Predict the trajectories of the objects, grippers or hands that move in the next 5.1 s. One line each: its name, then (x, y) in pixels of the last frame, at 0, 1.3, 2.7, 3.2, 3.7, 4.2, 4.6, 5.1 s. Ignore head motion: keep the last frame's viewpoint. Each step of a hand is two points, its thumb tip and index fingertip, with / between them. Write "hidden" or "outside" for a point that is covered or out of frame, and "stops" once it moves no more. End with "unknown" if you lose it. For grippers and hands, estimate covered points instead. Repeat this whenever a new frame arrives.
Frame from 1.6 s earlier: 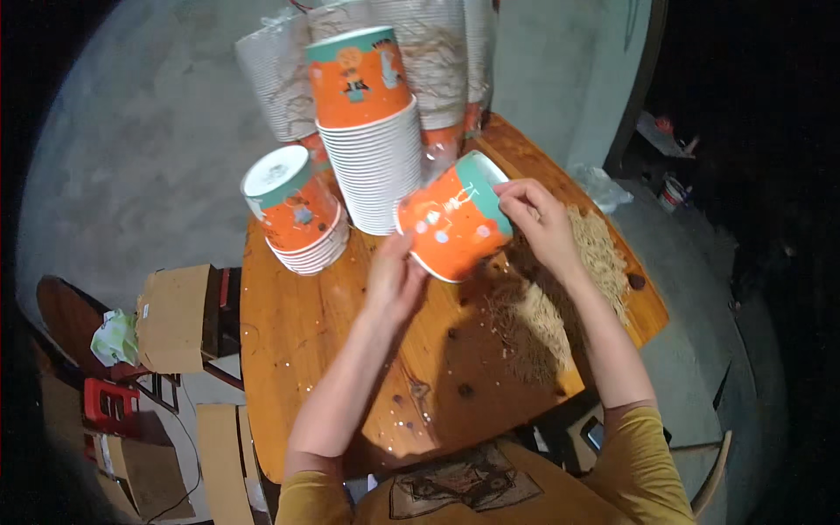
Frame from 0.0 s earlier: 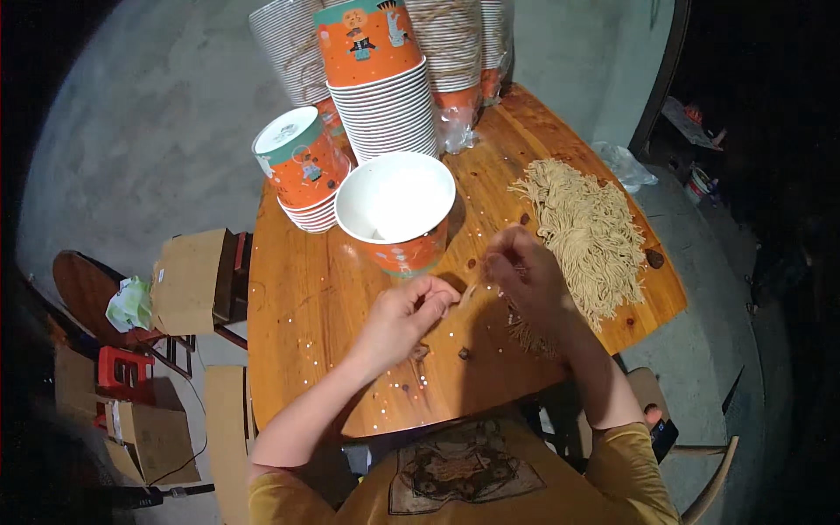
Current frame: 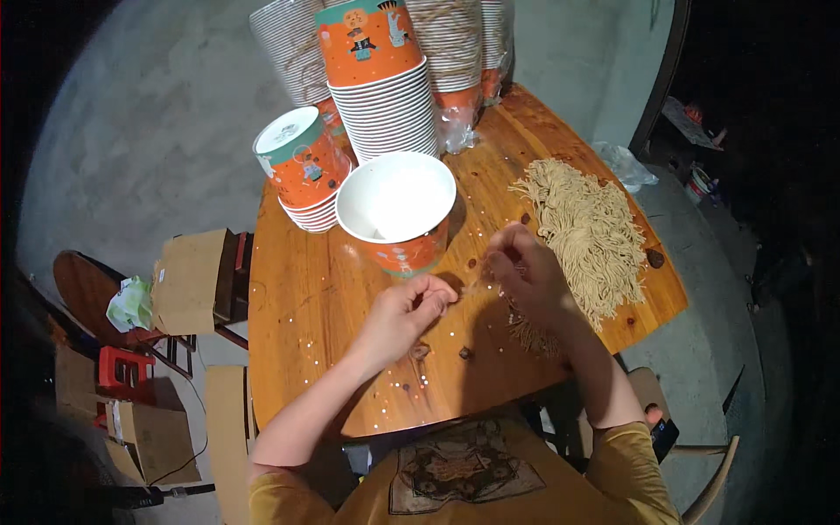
orange paper bucket with white interior: (396, 214) (396, 214) (396, 214) (396, 214) (396, 214) (389, 231) (382, 239) (387, 240)
piece of tan twine: (469, 290) (452, 304) (424, 298) (418, 295) (440, 278) (454, 256) (440, 262) (447, 269)
left hand: (444, 295)/(449, 296) (450, 323)/(448, 316) (413, 309)/(393, 307) (410, 302)/(392, 298) (406, 280)/(398, 270) (391, 247)/(403, 225) (387, 264)/(398, 234) (402, 269)/(412, 242)
right hand: (490, 260)/(496, 255) (457, 308)/(467, 302) (432, 300)/(437, 299) (421, 295)/(425, 294) (438, 281)/(443, 285) (433, 251)/(439, 248) (419, 258)/(427, 249) (428, 258)/(434, 252)

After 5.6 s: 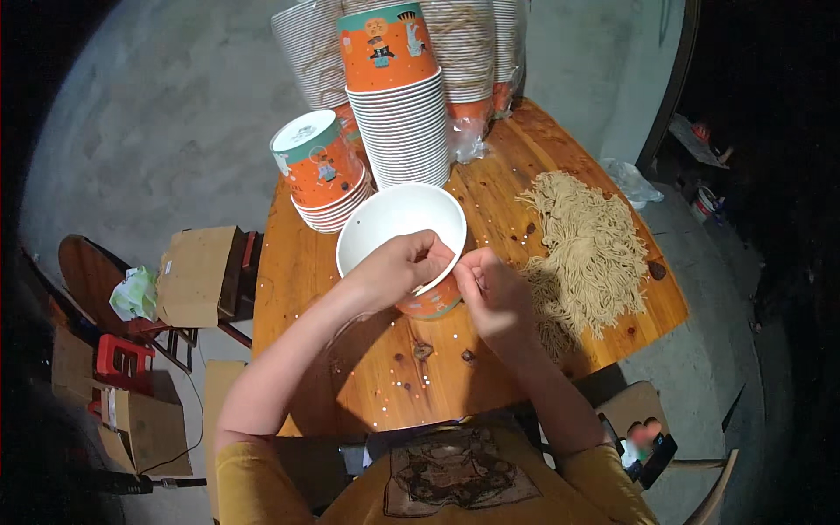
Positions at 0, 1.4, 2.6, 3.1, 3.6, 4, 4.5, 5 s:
orange paper bucket with white interior: (406, 243) (426, 254) (417, 245) (424, 247) (427, 243) stops
piece of tan twine: (462, 266) (476, 268) (472, 269) (474, 246) (491, 251) (490, 260) (496, 255) (488, 266)
left hand: (447, 260)/(449, 266) (453, 320)/(440, 314) (465, 261)/(463, 259) (473, 263)/(469, 267) (482, 258)/(484, 260) (486, 257)/(488, 258) (485, 261)/(491, 262) (481, 263)/(487, 257)
right hand: (462, 271)/(471, 267) (479, 282)/(478, 284) (500, 274)/(504, 267) (472, 245)/(484, 240) (491, 257)/(497, 262) (482, 273)/(489, 278) (492, 274)/(497, 278) (479, 278)/(491, 275)

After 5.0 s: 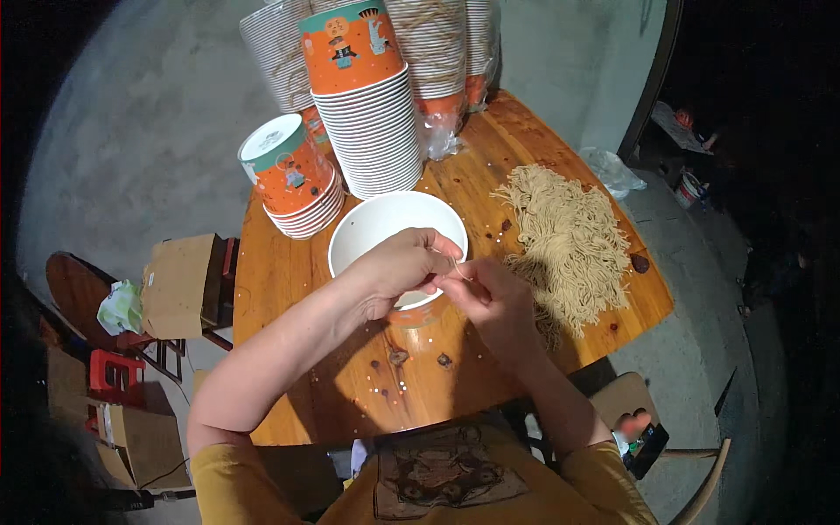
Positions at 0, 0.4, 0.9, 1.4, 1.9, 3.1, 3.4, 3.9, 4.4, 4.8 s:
orange paper bucket with white interior: (398, 253) (396, 260) stops
piece of tan twine: (458, 269) (462, 264) (466, 260) (461, 263) (463, 263) (462, 258) (460, 256) (465, 262) (470, 276) (475, 281)
left hand: (451, 266)/(457, 259) (449, 269)/(454, 261) (453, 279)/(449, 254) (449, 273)/(435, 262) (449, 272)/(442, 265) (448, 263)/(442, 262) (447, 265)/(440, 249) (449, 265)/(440, 244) (454, 260)/(442, 253) (454, 263)/(444, 257)
right hand: (449, 283)/(460, 279) (468, 269)/(465, 266) (462, 270)/(470, 263) (461, 270)/(470, 265) (463, 272)/(469, 266) (464, 266)/(467, 266) (463, 263)/(467, 264) (472, 265)/(478, 253) (465, 266)/(470, 259) (473, 258)/(472, 273)

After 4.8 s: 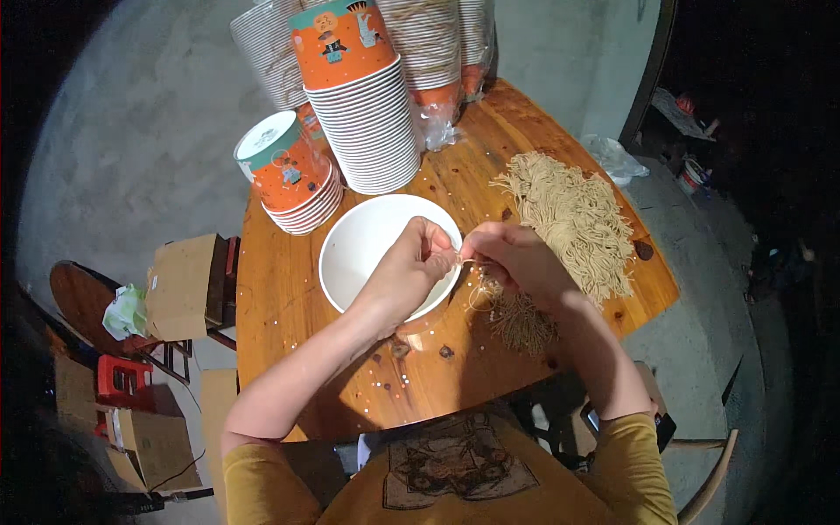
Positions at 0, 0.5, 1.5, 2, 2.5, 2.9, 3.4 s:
left hand: (451, 254)/(442, 248) (453, 257)/(443, 250) (441, 267)/(440, 264) (447, 267)/(445, 265) (443, 269)/(440, 263) stops
right hand: (470, 249)/(470, 263) (472, 246)/(472, 257) (464, 262)/(469, 259) (465, 268)/(466, 258) (473, 265)/(472, 256) (474, 275)/(478, 262) (477, 271)/(483, 264)

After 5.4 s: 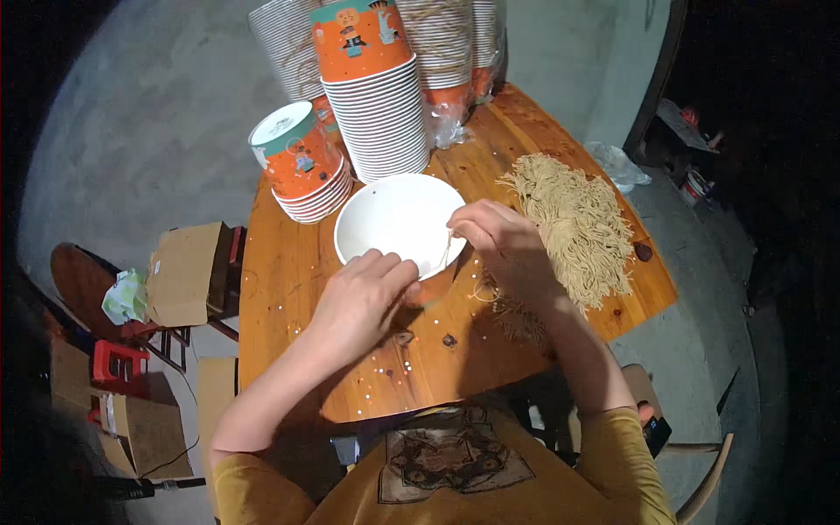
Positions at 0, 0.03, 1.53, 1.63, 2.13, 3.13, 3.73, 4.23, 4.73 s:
orange paper bucket with white interior: (402, 236) (401, 235) (398, 224) (401, 223) (406, 228) (365, 215) (365, 215) (365, 215) (371, 219)
piece of tan twine: (449, 243) (445, 241) (407, 234) (410, 233) (420, 201) (416, 183) (416, 183) (419, 187) (419, 189)
left hand: (418, 291)/(405, 283) (413, 288)/(400, 280) (414, 275)/(406, 264) (412, 277)/(406, 265) (364, 273)/(378, 258) (447, 244)/(444, 233) (432, 259)/(433, 251) (426, 258)/(437, 242) (394, 224)/(391, 214)
right hand: (463, 236)/(460, 229) (458, 234)/(454, 227) (408, 214)/(416, 216) (410, 214)/(418, 216) (434, 173)/(423, 180) (474, 211)/(454, 199) (480, 238)/(473, 214) (443, 247)/(442, 238) (436, 237)/(443, 240)

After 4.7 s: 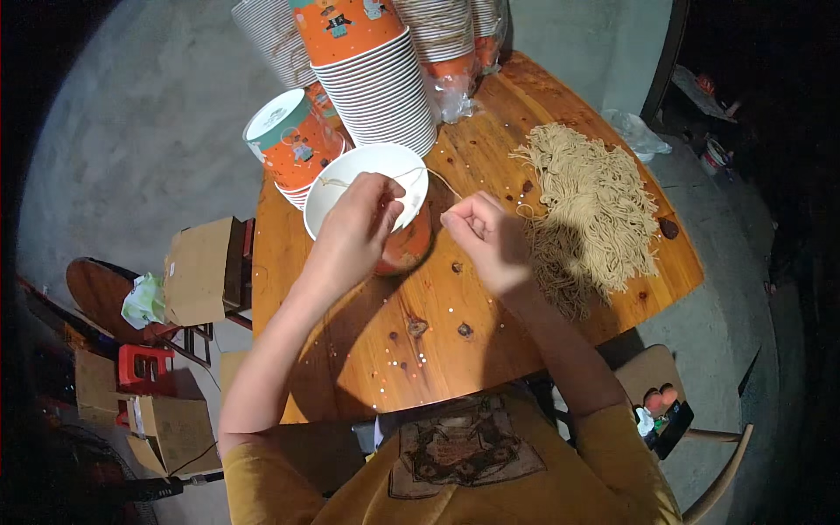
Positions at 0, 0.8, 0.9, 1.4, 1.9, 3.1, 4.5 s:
orange paper bucket with white interior: (373, 206) (368, 201) (367, 202) (370, 206) (371, 209) (381, 215) (388, 220)
piece of tan twine: (424, 169) (426, 169) (425, 169) (422, 168) (421, 169) (437, 185) (441, 216)
left hand: (398, 209)/(394, 199) (424, 230)/(421, 223) (415, 224)/(414, 218) (403, 212)/(408, 208) (411, 209)/(411, 213) (435, 199)/(437, 204) (450, 214)/(452, 212)
right hand: (446, 221)/(454, 223) (437, 228)/(437, 239) (436, 226)/(437, 234) (428, 221)/(435, 219) (427, 214)/(436, 213) (444, 217)/(450, 222) (444, 235)/(459, 231)

